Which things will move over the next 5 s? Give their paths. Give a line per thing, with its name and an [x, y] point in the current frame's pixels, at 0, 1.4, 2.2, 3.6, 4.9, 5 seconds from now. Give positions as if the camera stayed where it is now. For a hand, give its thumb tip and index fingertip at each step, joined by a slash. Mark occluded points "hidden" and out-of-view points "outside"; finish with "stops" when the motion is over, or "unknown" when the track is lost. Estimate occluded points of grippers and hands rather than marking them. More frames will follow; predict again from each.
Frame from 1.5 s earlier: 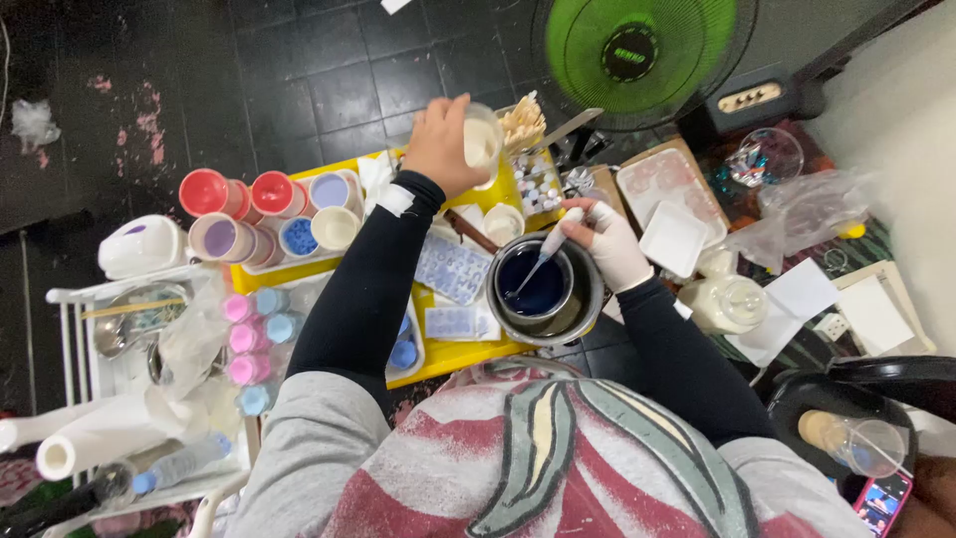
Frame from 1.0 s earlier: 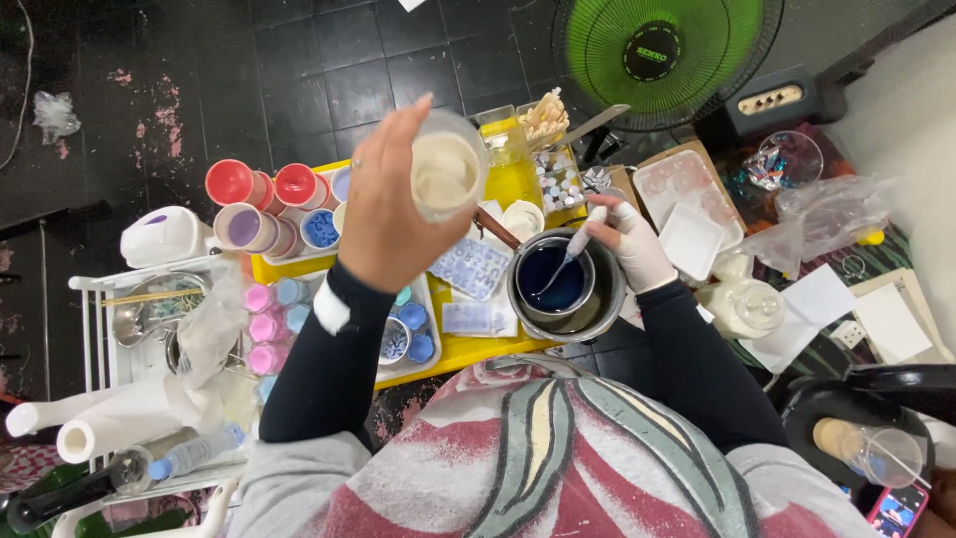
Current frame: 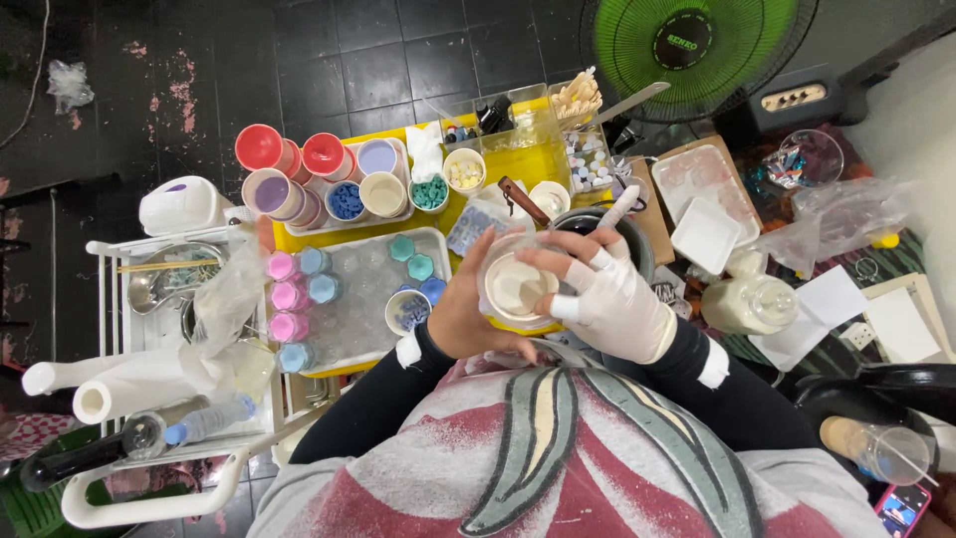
clear plastic cup: [518, 281] [512, 303] [509, 293] [500, 300] [519, 292] [524, 289]
white paper cup: [520, 285] [530, 296] [556, 303] [550, 305] [569, 310] [578, 313]
left hand: [533, 358]/[491, 229] [526, 327]/[490, 270] [520, 315]/[493, 264] [482, 304]/[520, 269] [487, 305]/[531, 258] [510, 316]/[523, 246]
right hand: [549, 312]/[545, 311] [545, 343]/[550, 318] [545, 350]/[565, 284] [534, 346]/[545, 271] [549, 354]/[569, 274] [557, 354]/[577, 275]

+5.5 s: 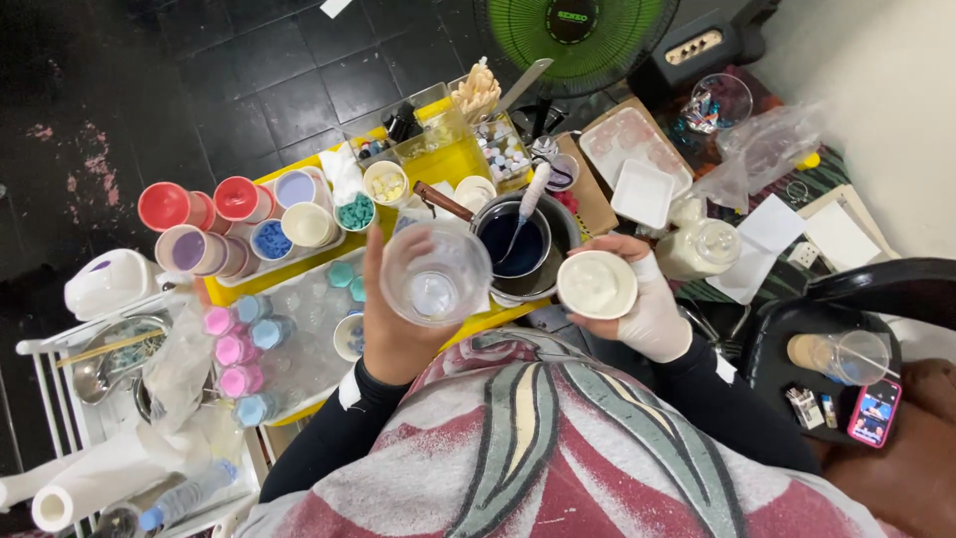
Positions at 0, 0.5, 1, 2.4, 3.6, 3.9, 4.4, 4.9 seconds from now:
clear plastic cup: [435, 276] [418, 274] [415, 273] [419, 282] [480, 281] stops
white paper cup: [596, 284] [613, 262] [613, 257] [571, 247] [531, 292] stops
left hand: [472, 311]/[370, 226] [462, 299]/[355, 239] [455, 297]/[349, 237] [458, 310]/[358, 244] [469, 283]/[509, 251] [467, 285]/[529, 261] [469, 275]/[539, 269] [477, 276]/[556, 275]
right hand: [573, 326]/[598, 247] [593, 291]/[616, 230] [597, 285]/[610, 222] [566, 276]/[558, 226] [513, 331]/[549, 283] [511, 330]/[550, 282] [510, 327]/[550, 275] [510, 322]/[550, 273]

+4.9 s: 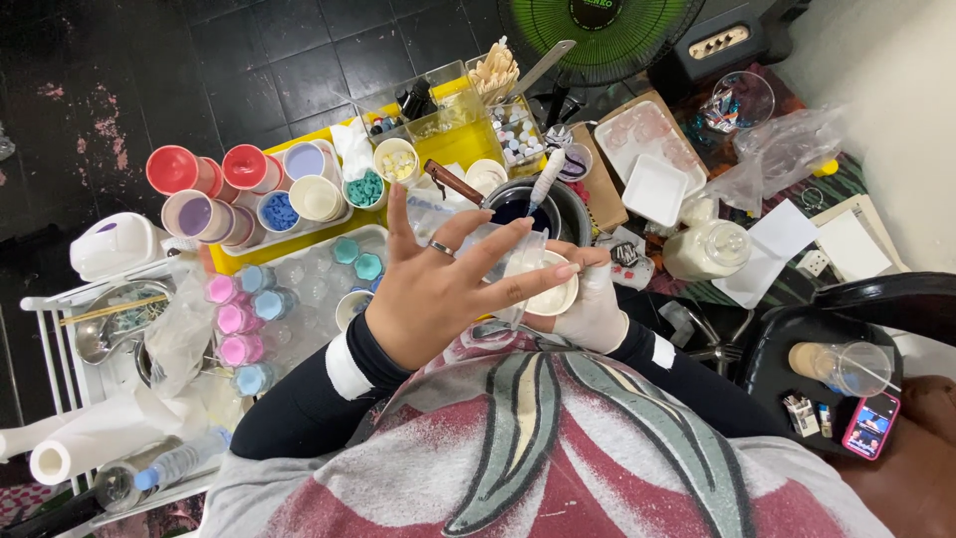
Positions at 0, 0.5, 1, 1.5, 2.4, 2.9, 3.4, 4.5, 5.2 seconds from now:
clear plastic cup: [503, 266] [517, 265] [521, 252] [496, 251] [461, 259] [465, 262] [467, 264] [472, 273] [454, 103]
white paper cup: [544, 282] [544, 280] [552, 282] [612, 273] [618, 246] [609, 248] [602, 244] [481, 266] [456, 104]
left hand: [495, 265]/[578, 269] [554, 310]/[606, 295] [548, 264]/[604, 276] [494, 279]/[456, 203] [478, 287]/[407, 222] [476, 294]/[414, 223] [475, 297]/[416, 223] [491, 316]/[422, 230] [415, 312]/[325, 275]
right hand: [520, 314]/[565, 266] [536, 298]/[520, 257] [565, 285]/[541, 241] [580, 299]/[637, 260] [595, 271]/[638, 229] [600, 273]/[625, 222] [587, 269]/[609, 210] [494, 333]/[484, 223] [460, 142]/[446, 35]

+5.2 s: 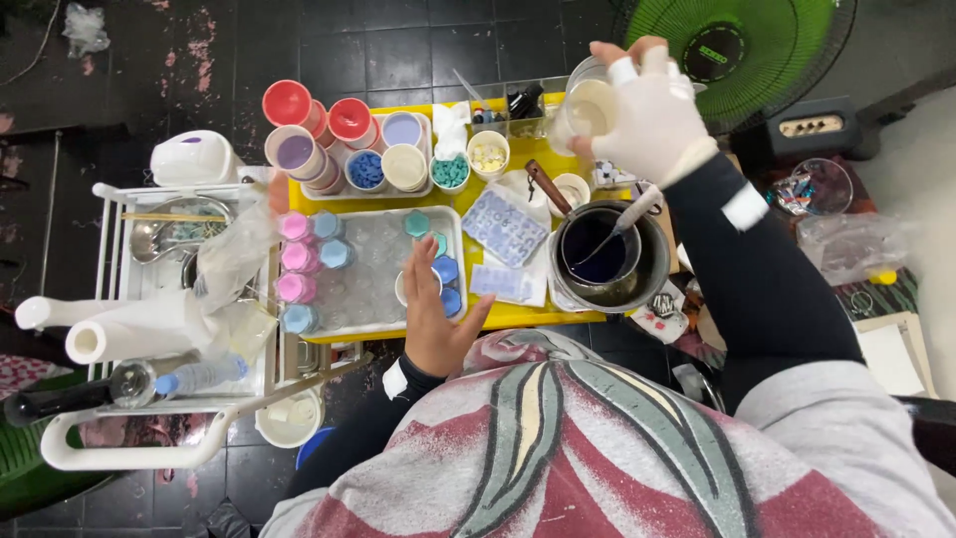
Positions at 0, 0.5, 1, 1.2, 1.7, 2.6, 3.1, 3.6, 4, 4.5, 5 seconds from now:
clear plastic cup: [589, 111] [542, 117] [538, 125] [529, 127] [504, 131] stops
white paper cup: [589, 112] [536, 126] [535, 138] [528, 139] [504, 143] stops
clear plastic water bottle: [205, 375] [205, 375] [205, 375] [205, 375] [205, 375] [213, 355] [367, 321] [467, 294] [487, 294] [483, 310] [481, 303]
blue bottle cap: [166, 384] [166, 384] [166, 384] [166, 384] [166, 384] [282, 343] [367, 312] [496, 283] [519, 289] [508, 290] [496, 291]
left hand: [489, 297]/[420, 239] [459, 304]/[401, 257] [452, 305]/[396, 259] [455, 309]/[403, 262] [331, 317]/[290, 304] [194, 364]/[179, 355] [302, 344]/[287, 321] [474, 332]/[440, 248] [488, 324]/[485, 264] [483, 353]/[506, 301] [483, 345]/[495, 278]
right hand: [577, 149]/[601, 45] [543, 156]/[543, 77] [538, 159]/[540, 96] [546, 159]/[535, 79] [492, 257]/[505, 247] [388, 346]/[389, 333] [335, 370]/[310, 304] [439, 350]/[436, 271] [499, 287]/[481, 235] [502, 315]/[456, 292] [479, 321]/[489, 279]

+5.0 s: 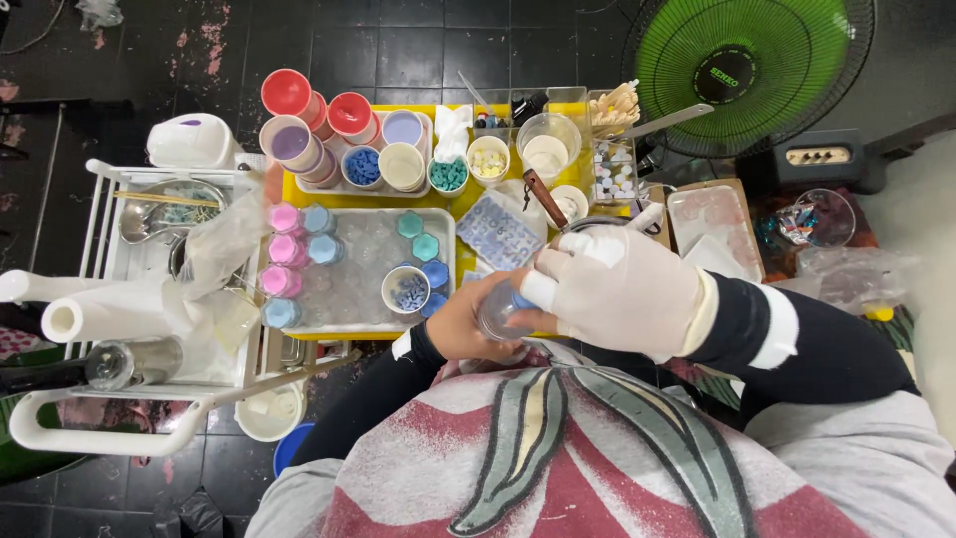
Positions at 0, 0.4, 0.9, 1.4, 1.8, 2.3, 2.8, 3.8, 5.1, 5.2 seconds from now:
clear plastic cup: [548, 146] [548, 146] [548, 146] [548, 146] [554, 142] [571, 134] [578, 150] stops
white paper cup: [545, 155] [545, 155] [545, 155] [545, 155] hidden hidden hidden [562, 135] [638, 276] [636, 278]
clear plastic water bottle: [506, 311] [491, 311] [466, 324] [456, 325] [461, 319] [465, 314] [473, 309] [480, 303] [506, 165] [506, 164]
blue bottle cap: [523, 300] [621, 171] hidden hidden hidden hidden hidden hidden hidden hidden
left hand: [515, 352]/[531, 287] [506, 347]/[511, 288] [486, 354]/[481, 298] [482, 350]/[469, 294] [485, 343]/[473, 292] [487, 342]/[476, 289] [494, 337]/[485, 284] [494, 331]/[490, 277] [491, 189]/[493, 148] [486, 186]/[491, 147]
right hand: [526, 326]/[539, 287] [606, 191]/[596, 170] [571, 186]/[565, 158] [568, 170]/[568, 162] [563, 176]/[563, 154] [562, 166]/[559, 159] [563, 158]/[564, 146] [570, 157]/[566, 154] [646, 322]/[620, 303] [642, 323]/[618, 306]

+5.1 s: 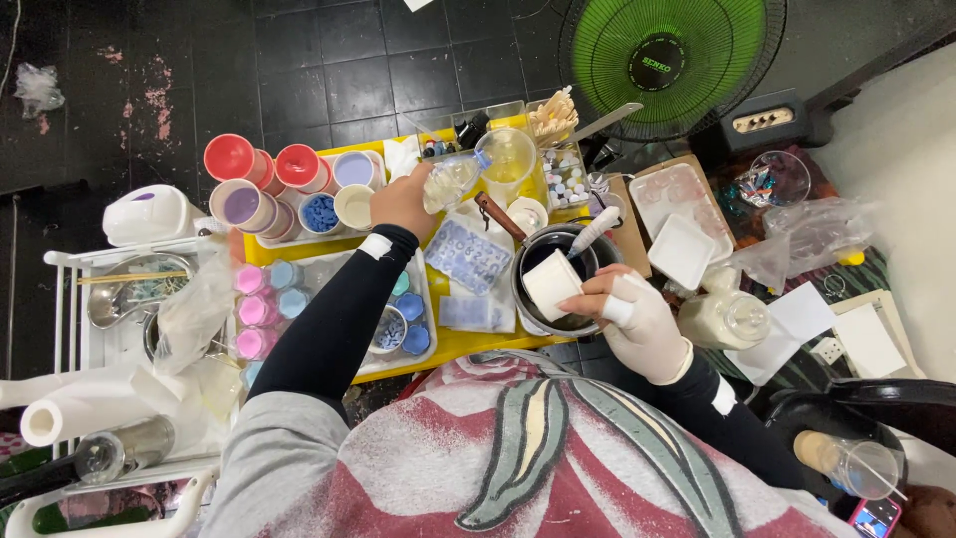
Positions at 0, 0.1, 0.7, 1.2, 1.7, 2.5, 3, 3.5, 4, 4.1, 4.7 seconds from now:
white paper cup: [553, 285] [551, 287] [544, 294] [541, 291] [544, 282] [542, 278] [541, 275] [563, 144] [553, 150] [560, 156] [578, 173]
clear plastic water bottle: [448, 181] [449, 180] [445, 180] [448, 172] [451, 172] [456, 164] [450, 152] [466, 172] [449, 253] [458, 265] [518, 320]
left hand: [439, 207]/[432, 167] [434, 205]/[430, 167] [414, 186]/[419, 161] [423, 167]/[428, 155] [430, 165]/[431, 143] [437, 154]/[437, 149] [449, 143]/[450, 128] [457, 216]/[431, 169] [455, 300]/[419, 255] [464, 306]/[430, 258] [491, 362]/[493, 297]
right hand: [599, 316]/[568, 303] [596, 318]/[566, 307] [583, 317]/[558, 307] [579, 310]/[554, 302] [573, 298]/[553, 287] [568, 294]/[550, 283] [568, 287]/[544, 278] [584, 175]/[554, 155] [570, 177]/[555, 166] [584, 164]/[570, 148] [582, 309]/[564, 268]

